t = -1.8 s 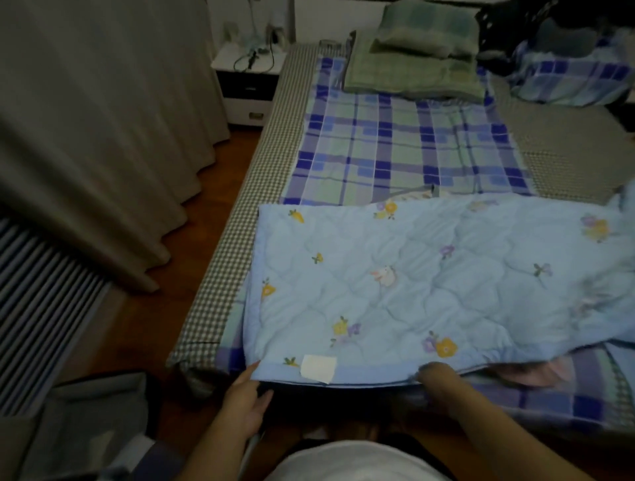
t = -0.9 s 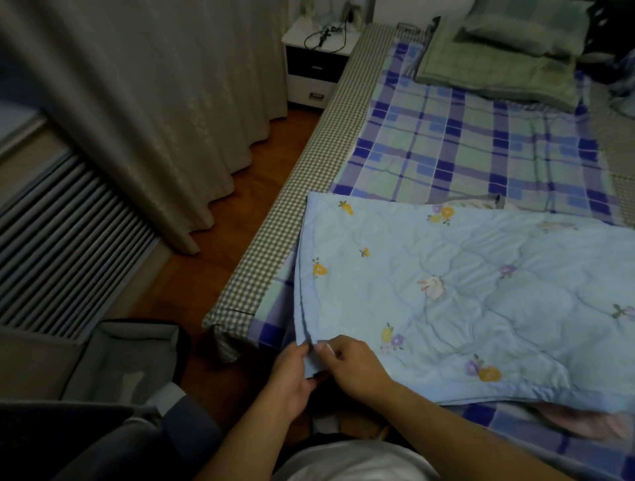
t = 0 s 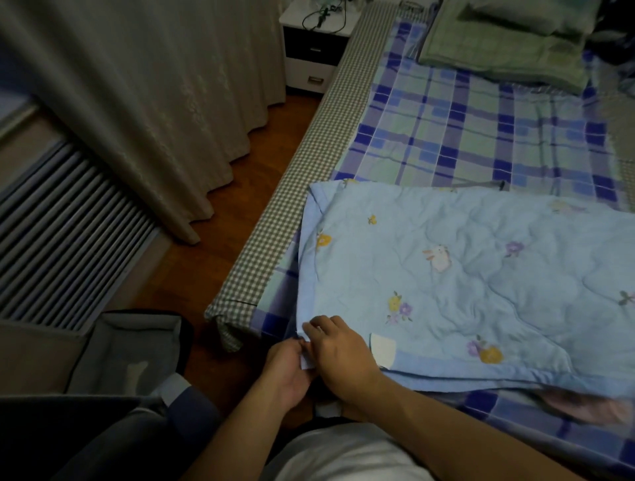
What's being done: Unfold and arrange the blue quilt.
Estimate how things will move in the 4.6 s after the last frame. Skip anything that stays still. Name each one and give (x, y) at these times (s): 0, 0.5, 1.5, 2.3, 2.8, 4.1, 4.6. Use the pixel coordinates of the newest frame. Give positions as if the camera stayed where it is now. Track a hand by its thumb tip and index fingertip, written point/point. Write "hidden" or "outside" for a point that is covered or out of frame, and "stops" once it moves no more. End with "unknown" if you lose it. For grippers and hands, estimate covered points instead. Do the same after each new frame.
light blue embroidered quilt: (476, 286) (479, 283) (379, 275) (495, 279) (530, 288) (588, 296) outside
left hand: (307, 348)/(319, 339) (306, 328)/(323, 332) (300, 362)/(303, 368) (298, 309)/(296, 289) (292, 261)/(306, 253) (410, 325)/(406, 306) (454, 314)/(450, 305)
right hand: (306, 343)/(304, 330) (310, 354)/(311, 341) (313, 187)/(317, 185) (452, 370)/(442, 377) (472, 346)/(468, 354) (457, 331)/(460, 340) (569, 333)/(566, 327)

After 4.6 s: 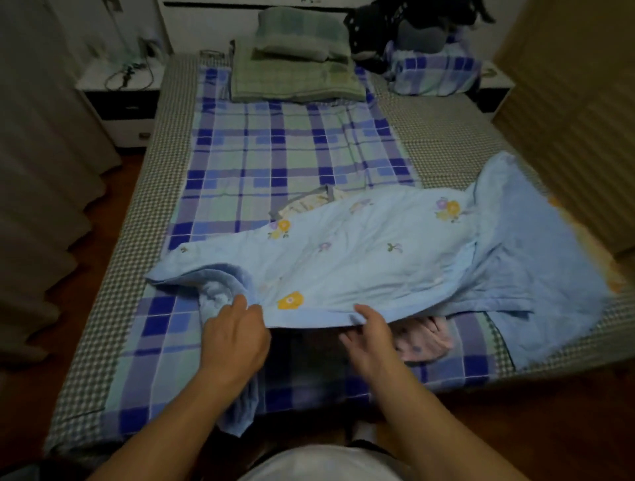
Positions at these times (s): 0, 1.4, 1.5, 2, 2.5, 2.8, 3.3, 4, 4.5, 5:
light blue embroidered quilt: (397, 258) (421, 241) (426, 235) (419, 249) (427, 211) (367, 88) (340, 250) (342, 292) (408, 264) (422, 254)
left hand: (248, 340)/(247, 332) (249, 331)/(240, 326) (248, 341)/(245, 336) (248, 351)/(247, 342) (203, 295)/(203, 284) outside (77, 337)/(82, 315) (205, 319)/(221, 307) (348, 334)/(343, 342) (328, 328)/(331, 331)
right hand: (350, 310)/(351, 304) (506, 237)/(485, 262) (527, 219)/(505, 242) (499, 266)/(503, 274) (516, 190)/(528, 199) outside/(569, 7) (402, 295)/(403, 298) (370, 332)/(367, 329) (364, 320)/(359, 325) (450, 218)/(447, 222)

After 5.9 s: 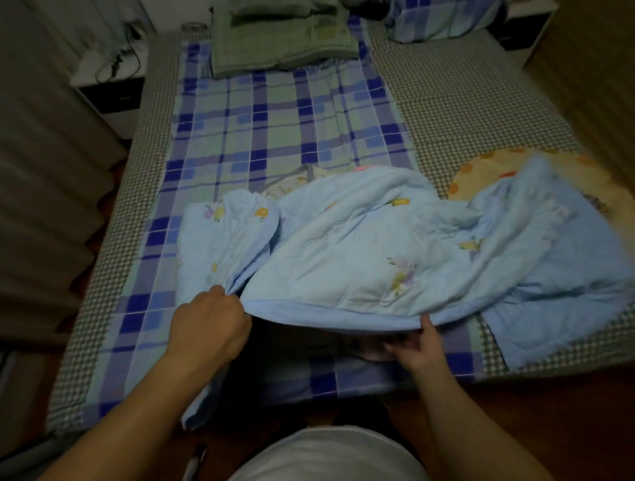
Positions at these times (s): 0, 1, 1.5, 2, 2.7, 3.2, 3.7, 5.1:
light blue embroidered quilt: (382, 258) (382, 284) (387, 277) (384, 275) (387, 278) (389, 280) (380, 96) (331, 250)
left hand: (229, 319)/(221, 328) (230, 353)/(225, 368) (240, 351)/(236, 367) (229, 333)/(228, 342) (227, 346)/(222, 358) (217, 339)/(214, 343) outside (195, 352)/(197, 314)
right hand: (417, 311)/(402, 311) (533, 379)/(536, 383) unknown

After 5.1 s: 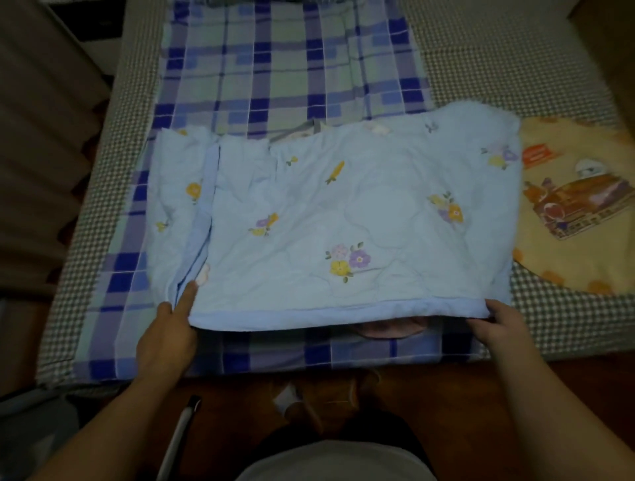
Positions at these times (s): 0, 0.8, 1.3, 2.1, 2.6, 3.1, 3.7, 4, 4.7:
light blue embroidered quilt: (337, 223) (397, 198) (414, 203) (408, 216) (422, 216) (427, 223) (411, 222) (400, 221) (412, 222)
left hand: (186, 324)/(188, 284) (398, 272)/(375, 269) (364, 289)/(365, 277) (365, 322)/(366, 299) (365, 317)/(368, 300) (369, 308)/(365, 295) (369, 318)/(366, 298) (366, 316)/(365, 299) (358, 305)/(359, 290)
right hand: (464, 301)/(466, 299) (414, 249)/(404, 250) (602, 261)/(592, 261) (484, 233)/(468, 232) (579, 260)/(592, 264) (511, 317)/(503, 313) (499, 240)/(499, 241) (500, 260)/(517, 272) (531, 313)/(518, 328)

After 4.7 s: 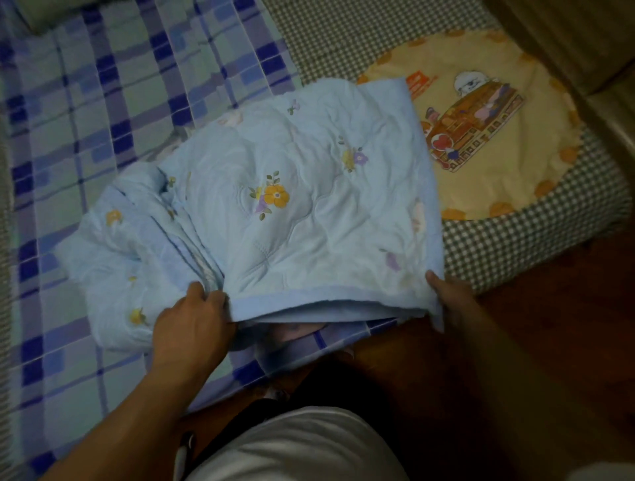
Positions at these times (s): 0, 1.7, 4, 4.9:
light blue embroidered quilt: (268, 218) (257, 240) outside outside
left hand: (219, 335)/(211, 321) (216, 349)/(208, 345) outside outside

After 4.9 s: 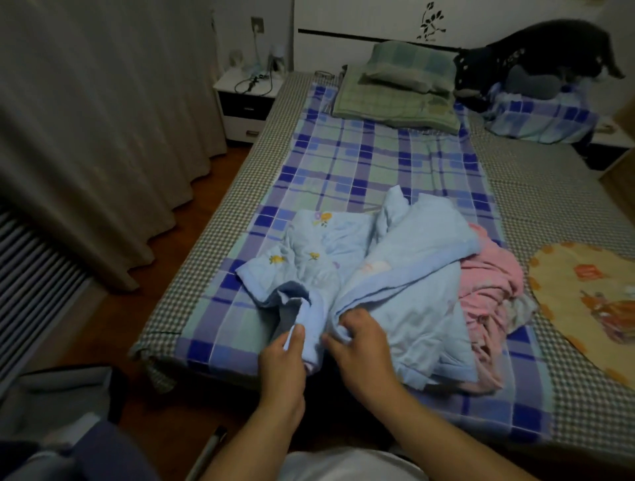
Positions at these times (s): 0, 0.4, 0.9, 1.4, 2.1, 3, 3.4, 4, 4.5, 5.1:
light blue embroidered quilt: (367, 283) (351, 290) (348, 291) (345, 289) (342, 286) (339, 285) (341, 289) (340, 291) (340, 293) (346, 277)
left hand: (299, 326)/(310, 329) (312, 346)/(319, 340) (315, 342)/(321, 332) (304, 334)/(312, 324) (310, 336)/(320, 323) (323, 348)/(310, 330) (297, 337)/(303, 329) (303, 343)/(311, 338) (309, 347)/(314, 345) (337, 310)/(333, 268)
right hand: (323, 335)/(348, 341) (321, 351)/(326, 363) (325, 372)/(311, 340) (320, 354)/(315, 320) (313, 347)/(310, 316) (314, 331)/(303, 336) (328, 334)/(320, 317) (312, 346)/(307, 337) (309, 354)/(311, 329) (397, 284)/(393, 269)

